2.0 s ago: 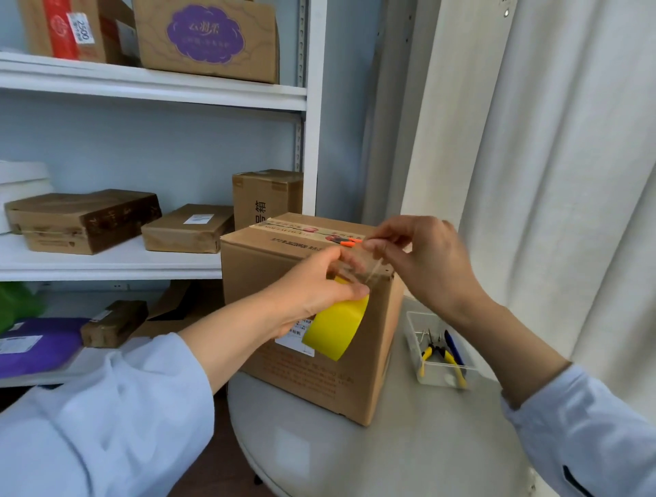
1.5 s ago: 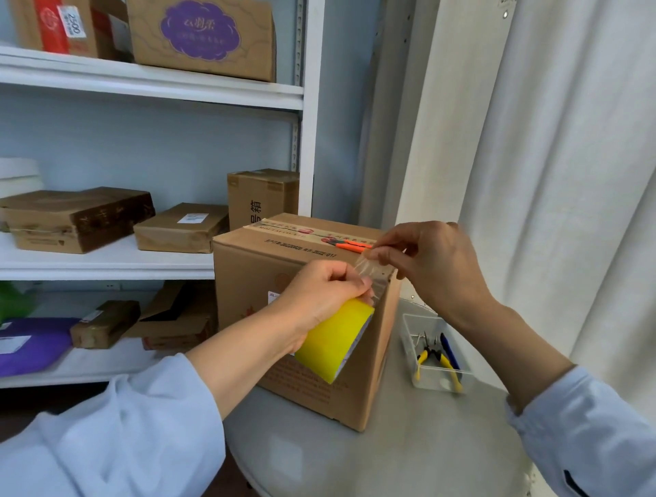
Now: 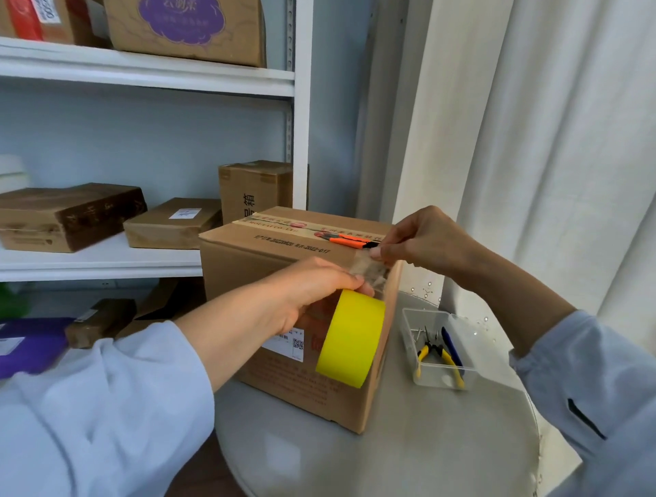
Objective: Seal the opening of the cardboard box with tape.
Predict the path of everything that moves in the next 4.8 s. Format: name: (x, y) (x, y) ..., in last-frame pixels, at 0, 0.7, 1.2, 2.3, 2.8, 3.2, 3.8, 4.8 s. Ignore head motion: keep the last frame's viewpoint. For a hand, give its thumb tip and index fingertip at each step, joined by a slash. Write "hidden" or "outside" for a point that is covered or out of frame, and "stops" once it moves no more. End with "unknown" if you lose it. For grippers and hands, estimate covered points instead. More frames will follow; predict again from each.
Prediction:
orange and black utility knife: (348, 241) (348, 241) (348, 241) (348, 241) (337, 238) (349, 230) (387, 255) (414, 292)
right hand: (371, 248)/(375, 257) (369, 257)/(376, 265) (380, 260)/(369, 256) (355, 242)/(368, 207) (335, 236)/(349, 235) (345, 232)/(356, 229) (378, 245)/(374, 259) (386, 273)/(385, 299)

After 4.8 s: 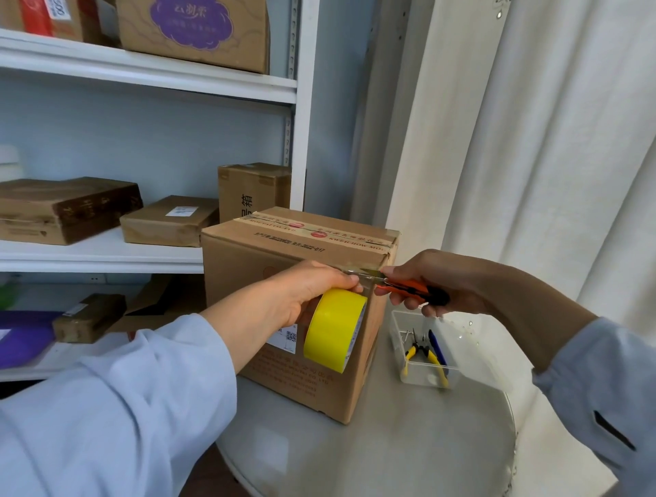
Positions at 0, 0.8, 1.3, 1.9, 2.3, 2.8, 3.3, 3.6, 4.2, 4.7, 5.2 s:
yellow tape roll: (334, 329) (331, 328) (327, 330) (285, 323) (319, 329) (287, 307) (268, 305) (252, 307) (286, 315) (251, 332) (255, 348)
large cardboard box with red print: (295, 306) (295, 306) (295, 306) (297, 308) (296, 310) (300, 305) (304, 300) (310, 303) (302, 308) (297, 307) (302, 316)
orange and black utility knife: (404, 288) (380, 234) (353, 243) (378, 272) (374, 246) (374, 239) (352, 235) (328, 230) (336, 252) (320, 234) (346, 241)
left hand: (361, 282)/(363, 288) (358, 271)/(363, 285) (354, 276)/(359, 292) (320, 272)/(322, 290) (349, 272)/(347, 285) (319, 254)/(314, 281) (284, 245)/(282, 273) (269, 250)/(263, 272) (291, 252)/(289, 272) (282, 280)/(289, 289) (284, 296)/(289, 306)
right hand: (379, 273)/(377, 297) (373, 228)/(376, 241) (355, 238)/(352, 257) (365, 240)/(358, 256) (372, 241)/(375, 254) (371, 242)/(377, 252) (350, 235)/(358, 246) (332, 233)/(335, 245) (333, 234)/(327, 248) (326, 226)/(334, 224) (298, 287)/(298, 258)

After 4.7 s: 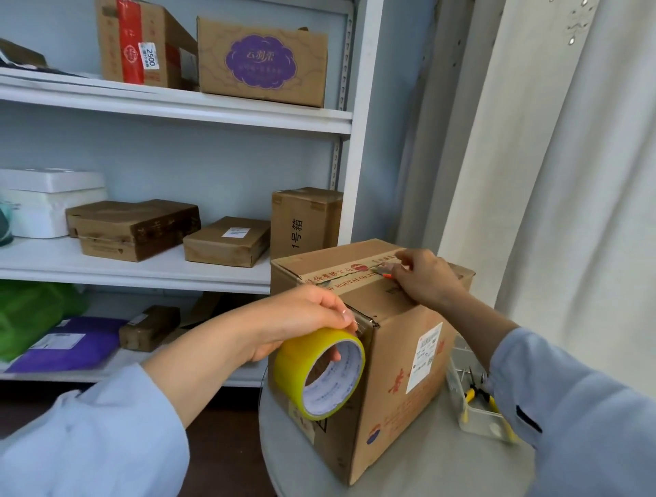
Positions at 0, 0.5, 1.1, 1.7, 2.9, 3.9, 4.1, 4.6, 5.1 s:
yellow tape roll: (320, 373) (324, 391) (386, 402) (391, 375) (395, 379) (404, 432) (416, 425) (417, 410) (419, 414)
orange and black utility knife: (387, 274) (429, 286) stops
left hand: (351, 321)/(358, 331) (352, 337)/(358, 348) (417, 352)/(418, 346) (432, 330)/(423, 321) (430, 320)/(433, 319) (442, 380)/(446, 367) (452, 363)/(458, 370) (445, 330)/(452, 361) (442, 332)/(449, 363)
right hand: (387, 261)/(393, 258) (365, 328)/(362, 296) (406, 335)/(408, 332) (420, 304)/(418, 303) (412, 310)/(415, 306) (439, 311)/(439, 311) (436, 306)/(438, 309) (435, 312)/(436, 312) (430, 313)/(437, 316)

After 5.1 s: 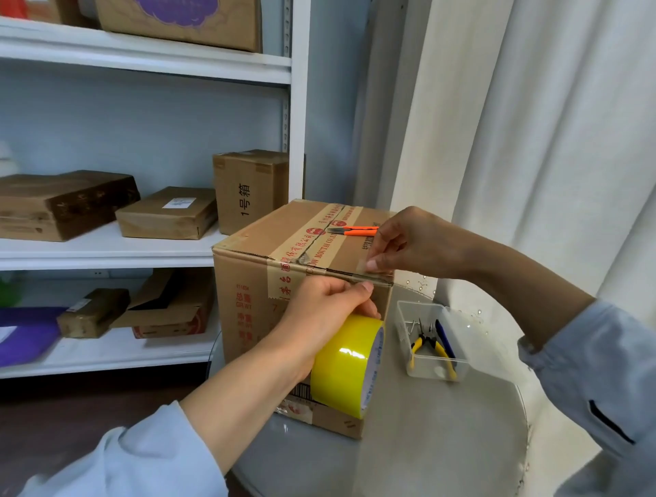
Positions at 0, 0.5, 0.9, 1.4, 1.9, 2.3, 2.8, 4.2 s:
yellow tape roll: (347, 365) (345, 364) (345, 366) (342, 366) (343, 362) (342, 361) (345, 361) (331, 363)
orange and black utility knife: (357, 232) (357, 232) (357, 232) (357, 232) (350, 227) (353, 242) (417, 282) (419, 304)
left hand: (372, 282)/(378, 312) (372, 283)/(375, 314) (372, 282)/(375, 314) (369, 283)/(373, 314) (364, 284)/(374, 304) (363, 285)/(372, 305) (367, 283)/(374, 307) (363, 289)/(363, 304)
right hand: (363, 265)/(368, 267) (358, 265)/(369, 254) (371, 250)/(375, 261) (357, 262)/(370, 264) (347, 229)/(347, 206) (350, 242)/(355, 232) (390, 265)/(383, 285) (377, 288)/(376, 309)

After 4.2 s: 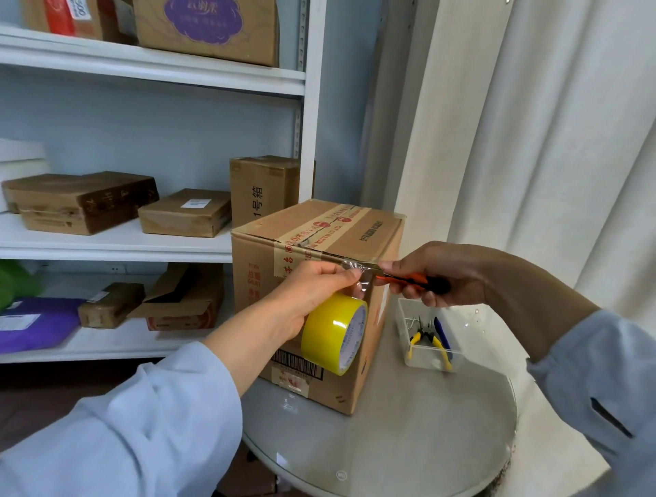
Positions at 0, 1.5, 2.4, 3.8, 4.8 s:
yellow tape roll: (334, 333) (327, 331) (314, 330) (313, 328) (352, 324)
orange and black utility knife: (410, 281) (392, 273) (380, 289) (351, 246) (362, 252)
left hand: (364, 271)/(363, 284) (353, 272)/(356, 282) (343, 279)/(347, 287) (345, 270)/(344, 285) (351, 277)/(357, 281)
right hand: (376, 270)/(374, 290) (364, 265)/(367, 287) (355, 272)/(361, 282) (350, 216)/(346, 235) (352, 219)/(342, 235)

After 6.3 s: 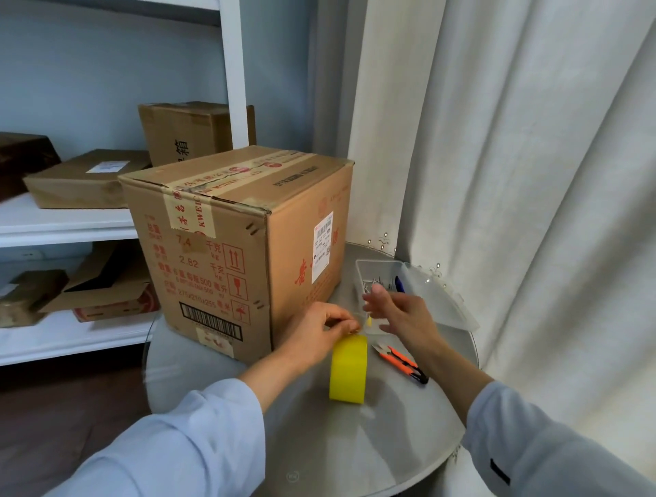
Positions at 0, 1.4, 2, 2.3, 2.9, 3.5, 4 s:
yellow tape roll: (348, 368) (394, 376) (391, 362) (395, 369) (390, 370) (383, 360) (380, 359)
left hand: (356, 323)/(361, 329) (354, 355)/(344, 343) (376, 321)/(369, 327) (386, 327)/(382, 343) (358, 339)/(370, 331) (364, 321)/(371, 311) (381, 314)/(372, 305)
right hand: (369, 288)/(363, 306) (386, 308)/(390, 311) (384, 298)/(384, 305) (380, 303)/(381, 309) (377, 313)/(374, 311) (392, 315)/(379, 308) (390, 310)/(382, 302)

